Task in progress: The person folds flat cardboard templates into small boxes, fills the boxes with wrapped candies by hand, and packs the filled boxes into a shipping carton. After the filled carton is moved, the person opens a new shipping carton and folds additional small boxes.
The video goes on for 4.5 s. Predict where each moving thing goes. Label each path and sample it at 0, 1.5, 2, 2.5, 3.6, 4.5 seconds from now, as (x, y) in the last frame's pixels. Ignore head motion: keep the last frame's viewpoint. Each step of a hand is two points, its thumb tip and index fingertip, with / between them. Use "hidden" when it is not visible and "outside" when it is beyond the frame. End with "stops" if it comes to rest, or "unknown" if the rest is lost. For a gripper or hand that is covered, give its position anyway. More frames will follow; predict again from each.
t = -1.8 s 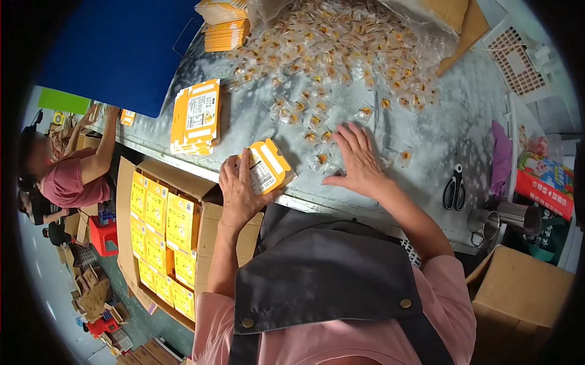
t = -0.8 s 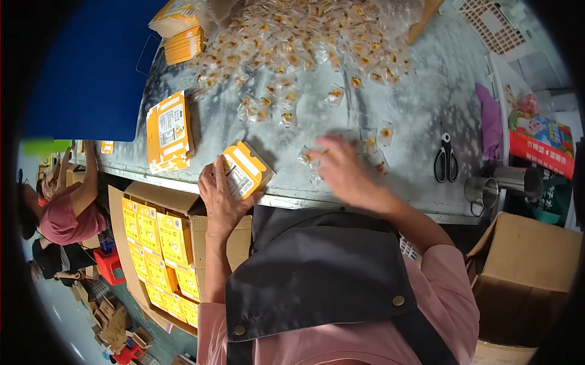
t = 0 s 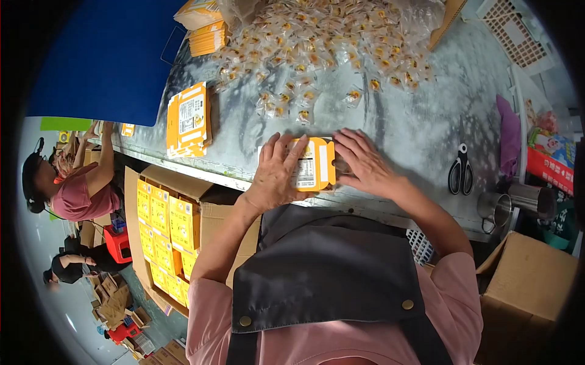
small yellow candy box: (303, 164) (277, 165) (319, 136) (313, 151) (288, 167) (229, 176)
left hand: (306, 192)/(305, 137) (297, 189)/(253, 144) (301, 146)/(268, 110) (274, 151)/(269, 132) (279, 167)/(226, 145) (199, 194)/(171, 181)
right hand: (341, 185)/(337, 142) (357, 159)/(359, 136) (347, 135)/(354, 101) (340, 128)/(330, 123) (296, 165)/(308, 116) (231, 175)/(234, 139)

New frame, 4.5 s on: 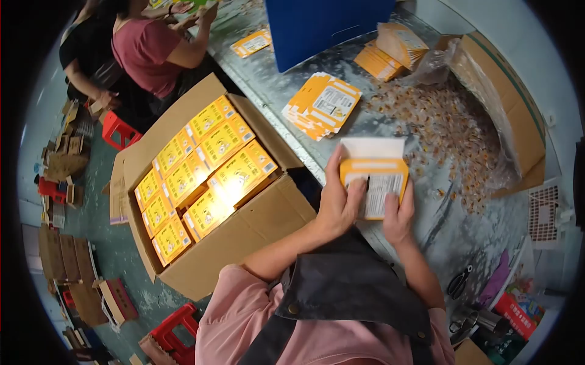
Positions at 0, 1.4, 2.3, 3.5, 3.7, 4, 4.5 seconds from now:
small yellow candy box: (373, 184) (198, 213) (206, 209) stops
small yellow candy box: (327, 102) (327, 102) (327, 102) (376, 188) (387, 201) (398, 217) (401, 214)
left hand: (358, 179)/(333, 145) (184, 208)/(172, 210) (296, 108)/(282, 94) (363, 177)/(358, 172) (369, 182)/(365, 179) (387, 186)/(385, 187) (390, 183)/(386, 185)
right hand: (390, 189)/(398, 167) (294, 198)/(285, 211) (350, 132)/(348, 133) (385, 189)/(390, 182) (412, 199)/(408, 190) (420, 210)/(417, 222) (423, 212)/(419, 223)

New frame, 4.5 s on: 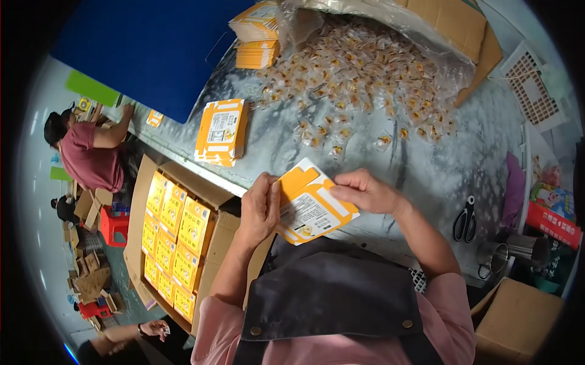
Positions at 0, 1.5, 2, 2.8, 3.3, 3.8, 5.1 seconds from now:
small yellow candy box: (309, 205) (287, 221) (289, 227) (283, 211) (318, 242) (335, 228) (321, 222)
single candy in clear wrapper: hidden (171, 188) (155, 215) hidden hidden hidden hidden
left hand: (277, 182)/(278, 184) (248, 207)/(253, 209) (249, 212)/(255, 212) (246, 199)/(248, 199) (280, 222)/(280, 224) (338, 227)/(328, 193) (298, 206)/(302, 203)
right hand: (331, 192)/(340, 203) (174, 187)/(168, 181) (168, 219)/(162, 210) (289, 180)/(289, 186) (319, 241)/(315, 236) (347, 206)/(340, 201) (345, 206)/(340, 207)

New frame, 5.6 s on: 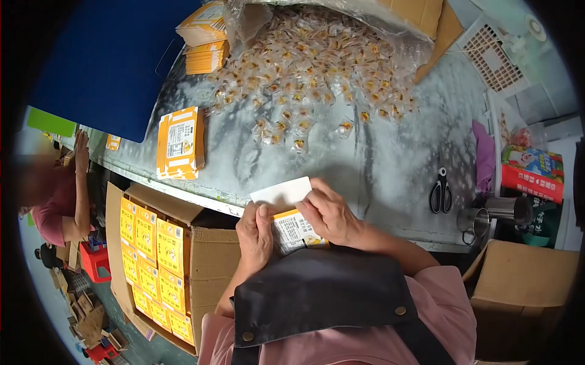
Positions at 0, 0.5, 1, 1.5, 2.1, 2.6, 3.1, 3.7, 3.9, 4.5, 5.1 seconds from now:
small yellow candy box: (291, 222) (253, 184) (258, 171) (250, 197) (231, 224) (231, 245) (228, 250) (229, 255) (228, 259) (230, 244) (237, 215)
handful of wrapped candies: hidden hidden (324, 152) (322, 165) stops
single candy in clear wrapper: hidden hidden hidden hidden (217, 257) (212, 273) (209, 236) (216, 236) (210, 247) (230, 258) (209, 269)
left hand: (266, 210)/(264, 205) (219, 189)/(224, 180) (268, 198)/(252, 148) (223, 239)/(217, 200) (191, 243)/(225, 235) (197, 247)/(222, 242) (192, 240)/(222, 242) (218, 225)/(227, 201) (222, 233)/(229, 209) (242, 247)/(246, 223) (214, 207)/(230, 197)
right hand: (304, 207)/(300, 197) (329, 127)/(333, 110) (338, 165)/(340, 138) (379, 155)/(376, 143) (239, 240)/(235, 232) (225, 263)/(222, 256) (236, 218)/(233, 218) (252, 213)/(242, 209) (259, 225)/(240, 231) (268, 241)/(258, 245) (297, 208)/(289, 211)

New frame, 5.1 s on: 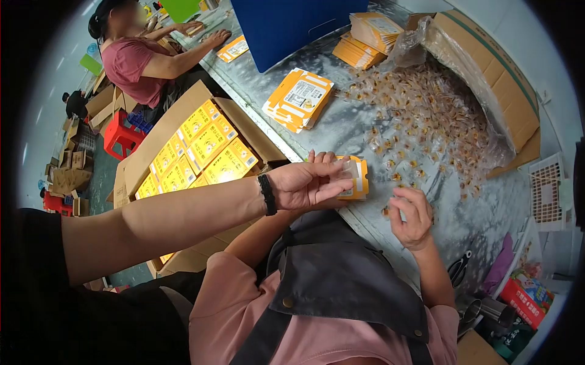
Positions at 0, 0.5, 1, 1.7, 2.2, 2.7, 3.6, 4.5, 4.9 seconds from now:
small yellow candy box: (347, 178) (347, 177) (344, 176) (343, 176) (351, 174) (353, 177) (357, 181) (373, 187) (393, 197)
handful of wrapped candies: (407, 182) (407, 182) (407, 182) (407, 182) (413, 202) (402, 192) (415, 200) (414, 220) (409, 217)
single candy in clear wrapper: (351, 191) (333, 188) (333, 188) (333, 188) hidden hidden hidden hidden hidden
left hand: (337, 159)/(349, 162) (336, 167)/(347, 179) (320, 169)/(332, 187) (320, 172)/(337, 192) (342, 197)/(350, 151) (346, 204)/(351, 155) (349, 209)/(355, 160) (354, 206)/(383, 169) (378, 218)/(409, 184)
right hand: (393, 202)/(395, 198) (406, 208)/(408, 207) (401, 208)/(402, 204) (367, 209)/(366, 195) (434, 227)/(448, 215) (421, 220)/(430, 210) (404, 206)/(415, 193) (414, 251)/(445, 216) (397, 235)/(424, 198)

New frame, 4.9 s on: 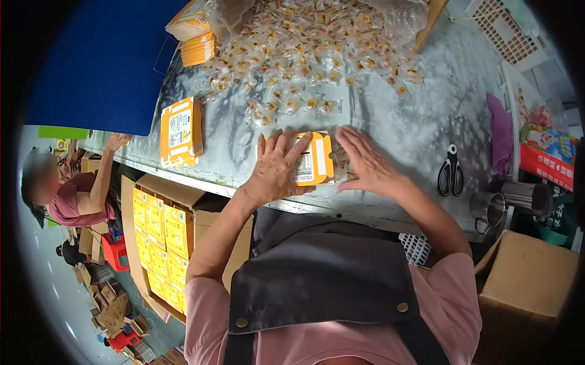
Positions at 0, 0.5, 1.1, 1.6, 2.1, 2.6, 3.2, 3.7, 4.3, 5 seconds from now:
small yellow candy box: (303, 160) (299, 166) (294, 167) (304, 136) (298, 157) (273, 183) (259, 187) (192, 204) (148, 293) (151, 287)
handful of wrapped candies: (342, 162) (329, 166) hidden hidden hidden hidden hidden hidden hidden hidden
left hand: (306, 189)/(309, 135) (305, 194)/(302, 140) (304, 193)/(293, 141) (325, 159)/(269, 126) (274, 156)/(254, 128) (232, 160)/(247, 160) (226, 172)/(206, 159) (175, 226)/(185, 203) (152, 304)/(152, 300) (153, 298)/(155, 309)
right hand: (341, 190)/(339, 134) (331, 174)/(325, 160) (322, 154)/(317, 148) (311, 159)/(338, 124) (328, 144)/(320, 125) (295, 156)/(284, 141) (275, 181)/(281, 137) (211, 218)/(189, 219) (191, 226)/(178, 221) (210, 216)/(200, 207)

